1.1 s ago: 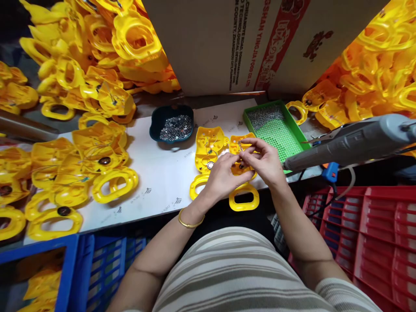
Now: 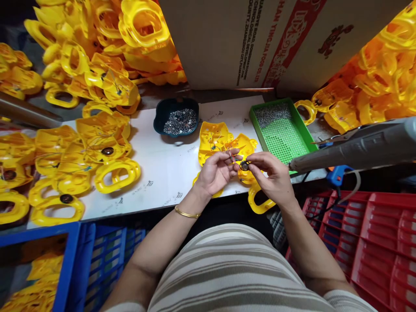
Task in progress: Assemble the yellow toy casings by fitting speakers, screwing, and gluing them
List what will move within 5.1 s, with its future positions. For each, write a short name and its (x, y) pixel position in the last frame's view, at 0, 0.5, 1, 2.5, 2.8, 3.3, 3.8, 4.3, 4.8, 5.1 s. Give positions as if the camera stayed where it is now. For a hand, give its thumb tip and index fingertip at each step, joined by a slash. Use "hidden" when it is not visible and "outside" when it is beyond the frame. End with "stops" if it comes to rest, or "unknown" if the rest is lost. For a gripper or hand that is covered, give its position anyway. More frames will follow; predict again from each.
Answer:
left hand: (229, 153)/(236, 152) (240, 152)/(238, 156) (247, 167)/(241, 164) (237, 174)/(240, 156) (239, 173)/(240, 155) (244, 173)/(241, 161) (243, 170)/(246, 165) (250, 175)/(249, 166) (253, 169)/(255, 160) (254, 203)/(257, 188)
right hand: (251, 166)/(246, 161) (248, 174)/(244, 163) (249, 173)/(246, 164) (246, 173)/(244, 168) (250, 173)/(246, 168) (249, 173)/(247, 171) (255, 176)/(250, 171) (255, 180)/(253, 175) (253, 180)/(247, 178) (258, 174)/(254, 172)

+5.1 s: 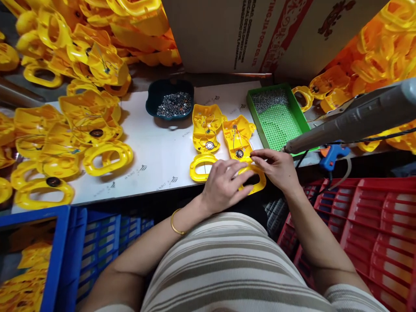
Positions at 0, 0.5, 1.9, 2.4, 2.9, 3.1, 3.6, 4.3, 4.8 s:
yellow toy casing: (206, 143) (206, 143) (205, 146) (206, 153) (203, 152) (206, 152) stops
small round speaker: (209, 145) (209, 145) (209, 145) (209, 154) (206, 151) (209, 149) (202, 146) (208, 148) (205, 149)
left hand: (249, 185)/(252, 170) (241, 189)/(246, 186) (203, 172)/(199, 162) (204, 163)/(197, 151) (208, 155)/(209, 149) (211, 153)/(211, 153) (199, 140)/(197, 146) (192, 143)/(195, 146) (202, 155)/(195, 145)
right hand: (254, 158)/(250, 156) (248, 163)/(245, 162) (226, 154)/(222, 149) (221, 151)/(215, 152) (214, 147)/(211, 146) (209, 146)/(207, 146) (206, 153)/(202, 147) (208, 150)/(208, 147) (205, 152)/(209, 147)

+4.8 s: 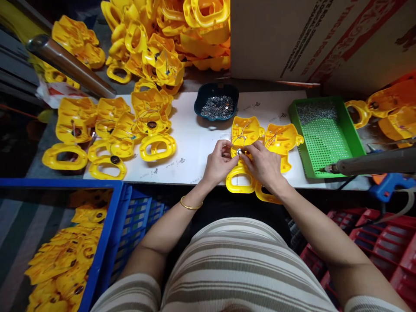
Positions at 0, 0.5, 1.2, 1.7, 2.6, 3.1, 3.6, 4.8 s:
left hand: (237, 157)/(232, 147) (237, 158)/(230, 135) (238, 159)/(231, 135) (240, 159)/(230, 137) (240, 160)/(233, 150) (236, 157)/(233, 154) (242, 180)/(237, 172) (236, 181)/(235, 178)
right hand: (241, 154)/(243, 150) (241, 157)/(242, 155) (243, 157)/(242, 152) (244, 156)/(243, 155) (240, 161)/(238, 159) (247, 159)/(247, 159) (248, 161)/(248, 161) (251, 164)/(245, 156)

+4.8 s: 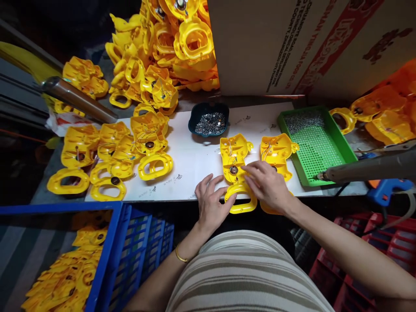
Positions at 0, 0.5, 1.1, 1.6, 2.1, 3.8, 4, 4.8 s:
gray electric screwdriver: (376, 167) (376, 167) (376, 167) (376, 167) (376, 167) (376, 167) (376, 167) outside
left hand: (233, 193)/(231, 190) (238, 176)/(228, 162) (244, 164)/(242, 146) (242, 155)/(245, 151) (240, 156)/(242, 153) (241, 155)/(242, 152) (240, 152)/(241, 150) (242, 151)/(242, 150)
right hand: (245, 176)/(240, 168) (239, 163)/(239, 163) (244, 154)/(245, 155) (246, 152)/(245, 155) (249, 155)/(243, 154) unknown

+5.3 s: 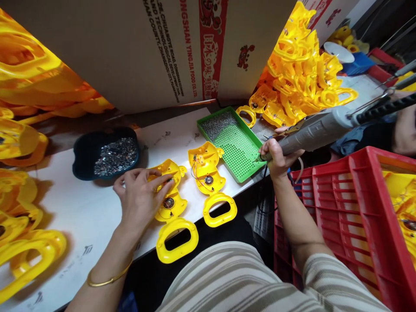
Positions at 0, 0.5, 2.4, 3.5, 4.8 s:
yellow toy casing: (171, 205) (171, 205) (168, 210) (162, 209) (162, 209)
gray electric screwdriver: (309, 134) (308, 133) (181, 143) (277, 133) (310, 128)
left hand: (170, 179)/(172, 177) (171, 179)/(172, 176) (173, 182)/(172, 180) (200, 163)/(201, 160) (209, 159)/(210, 153)
right hand: (271, 139)/(273, 135) (271, 140)/(273, 137) (140, 186)/(157, 173) (235, 154)/(238, 140) (277, 133)/(278, 127)

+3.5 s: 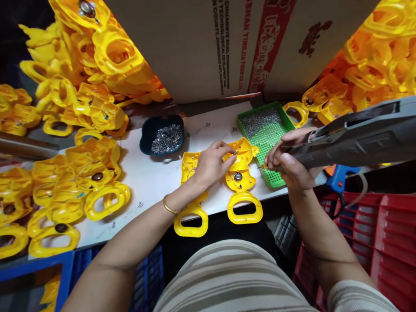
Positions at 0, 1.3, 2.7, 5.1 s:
gray electric screwdriver: (351, 141) (414, 141) (404, 133) (311, 114)
left hand: (234, 157)/(235, 154) (244, 155)/(245, 148) (243, 156)/(242, 150) (238, 156)/(236, 156)
right hand: (279, 156)/(286, 141) (345, 140)/(347, 132) (324, 138)/(324, 135) (250, 142)/(253, 126)

